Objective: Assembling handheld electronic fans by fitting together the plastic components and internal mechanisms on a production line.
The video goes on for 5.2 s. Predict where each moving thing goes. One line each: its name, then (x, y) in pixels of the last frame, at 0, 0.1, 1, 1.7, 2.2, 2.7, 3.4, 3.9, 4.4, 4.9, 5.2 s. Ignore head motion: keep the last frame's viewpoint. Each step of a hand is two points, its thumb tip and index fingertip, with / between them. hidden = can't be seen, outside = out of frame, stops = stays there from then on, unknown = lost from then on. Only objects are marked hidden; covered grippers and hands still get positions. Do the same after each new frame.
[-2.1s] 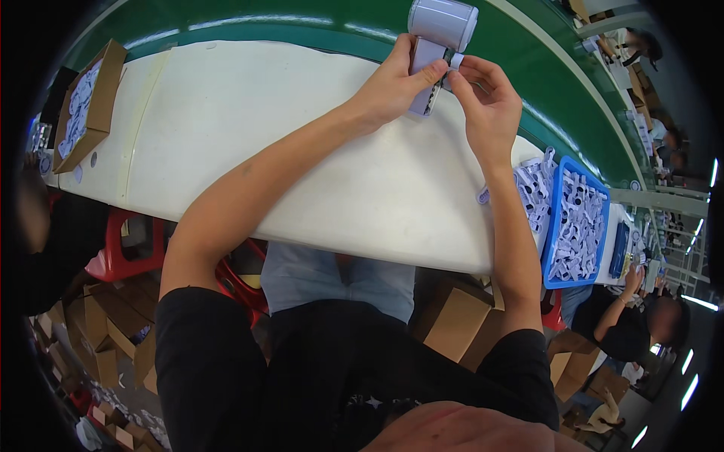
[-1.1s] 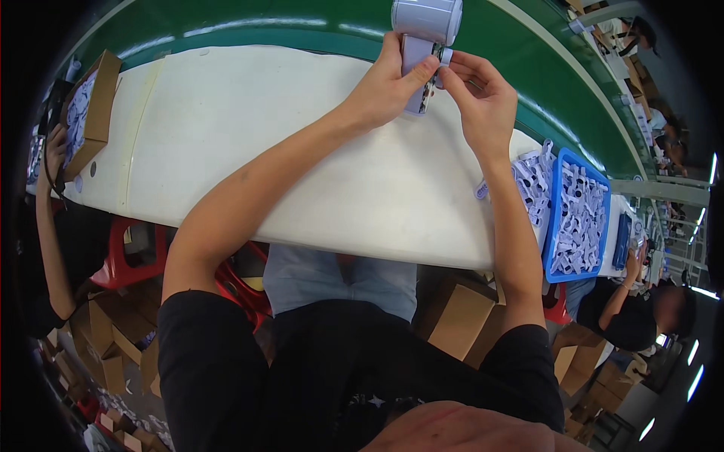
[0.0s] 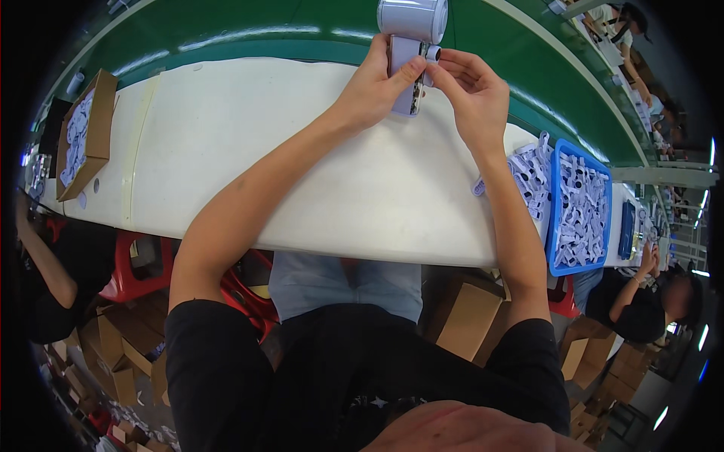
lavender handheld fan: (409, 45) (409, 45) hidden (408, 44) (409, 46) (408, 44) (410, 48) (408, 48) (404, 52) (395, 52) (396, 52)
small lavender handle cover: (431, 59) (432, 58) (433, 59) (430, 61) (430, 63) (431, 62) (428, 65) (426, 67) (419, 76) (413, 74) (413, 74)
right hand: (432, 69)/(437, 55) (431, 69)/(437, 55) (433, 68)/(437, 56) (430, 70)/(435, 59) (430, 71)/(436, 60) (432, 71)/(437, 59) (430, 75)/(435, 62) (430, 76)/(435, 63) (426, 81)/(427, 70) (417, 80)/(420, 71) (419, 79)/(422, 70)

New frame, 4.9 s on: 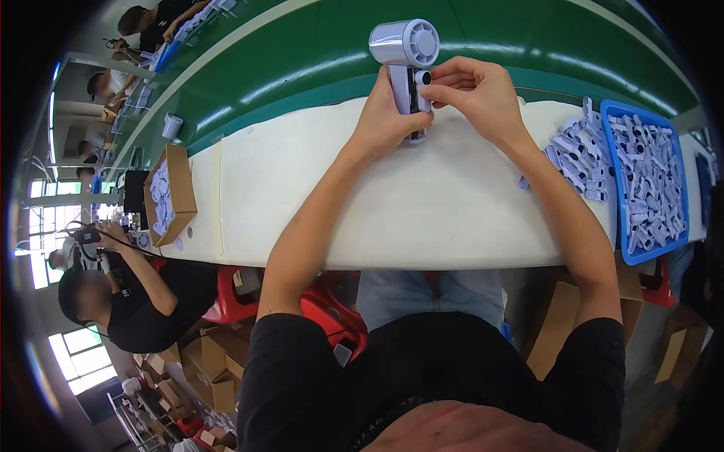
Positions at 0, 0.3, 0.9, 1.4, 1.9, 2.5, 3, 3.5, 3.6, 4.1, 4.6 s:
lavender handheld fan: (404, 70) (405, 70) (406, 71) (410, 73) (414, 75) (432, 60) (440, 58) (445, 50) (444, 51) (447, 44) (450, 45)
small lavender handle cover: (423, 87) (424, 87) (425, 87) (424, 86) (427, 96) (434, 85) (439, 82) (445, 76) (444, 71) (448, 65) (452, 68)
right hand: (427, 92)/(430, 80) (429, 90)/(431, 79) (432, 91)/(433, 79) (430, 92)/(433, 80) (428, 98)/(426, 67) (432, 91)/(434, 55) (437, 85)/(444, 46) (446, 65)/(448, 40) (440, 75)/(443, 42) (441, 79)/(446, 50) (441, 82)/(446, 46)

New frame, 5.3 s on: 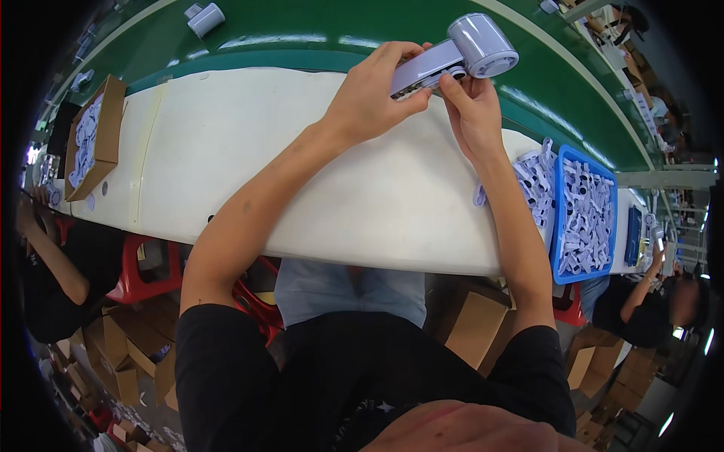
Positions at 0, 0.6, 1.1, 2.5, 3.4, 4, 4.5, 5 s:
lavender handheld fan: (455, 55) (454, 61) (452, 62) (418, 54) (386, 86) (388, 87) (396, 79) (420, 52)
small lavender handle cover: (446, 77) (446, 86) (441, 86) (412, 71) (389, 99) (390, 100) (399, 92) (423, 70)
left hand: (431, 93)/(422, 51) (441, 105)/(426, 67) (441, 104)/(423, 64) (392, 67)/(386, 39) (374, 97)/(394, 72) (374, 99)/(392, 69) (392, 93)/(404, 54) (419, 71)/(416, 59)
right hand: (438, 79)/(448, 53) (444, 79)/(447, 56) (455, 69)/(444, 54) (418, 90)/(435, 53) (400, 108)/(405, 78) (402, 114)/(405, 74) (412, 101)/(417, 70) (418, 84)/(411, 66)

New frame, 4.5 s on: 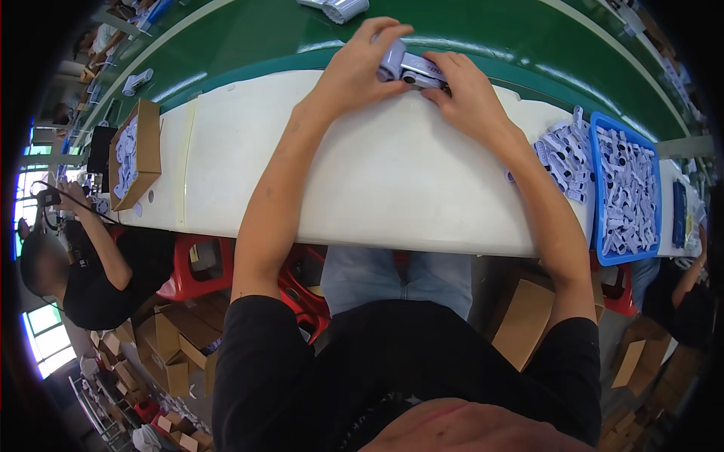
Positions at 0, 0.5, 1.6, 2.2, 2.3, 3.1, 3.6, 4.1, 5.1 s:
lavender handheld fan: (408, 67) (419, 33) (417, 42) (424, 43) (430, 48) (493, 41) (419, 82) (420, 98) (420, 98)
small lavender handle cover: (417, 79) (432, 52) (430, 66) (436, 64) (439, 71) hidden hidden (427, 97) (427, 97)
lavender handheld fan: (335, 7) (335, 7) (335, 7) (335, 7) (335, 7) outside (235, 119) (244, 127) (335, 195)
small lavender handle cover: hidden hidden hidden hidden hidden hidden hidden (509, 142) (388, 164)
left hand: (407, 80)/(411, 42) (424, 55)/(422, 44) (434, 72)/(422, 47) (446, 86)/(427, 45) (445, 86)/(428, 48) (384, 10)/outside (253, 124)/(227, 128) (250, 131)/(249, 135) (351, 165)/(333, 125)
right hand: (430, 86)/(427, 55) (424, 67)/(418, 51) (442, 65)/(432, 40) (446, 53)/(431, 35) (441, 50)/(430, 40) (480, 22)/(470, 39) (418, 82)/(439, 55) (503, 150)/(516, 136) (384, 184)/(397, 150)

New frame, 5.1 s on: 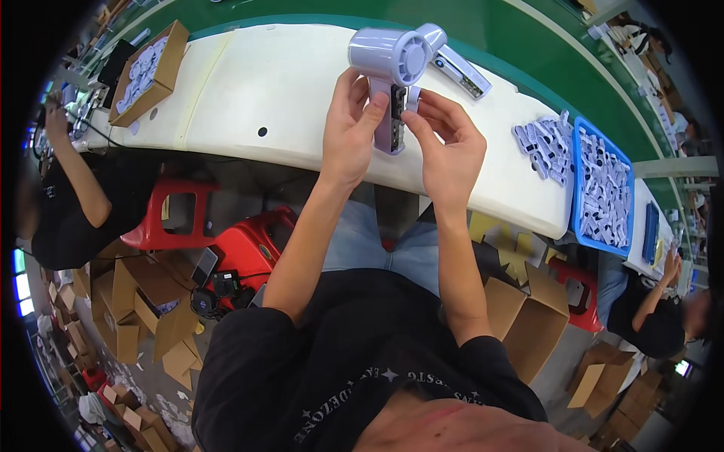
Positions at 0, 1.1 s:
small lavender handle cover: (413, 101) (405, 115)
left hand: (384, 91)/(371, 64) (410, 106)/(382, 79)
right hand: (407, 115)/(422, 93) (401, 126)/(413, 121)

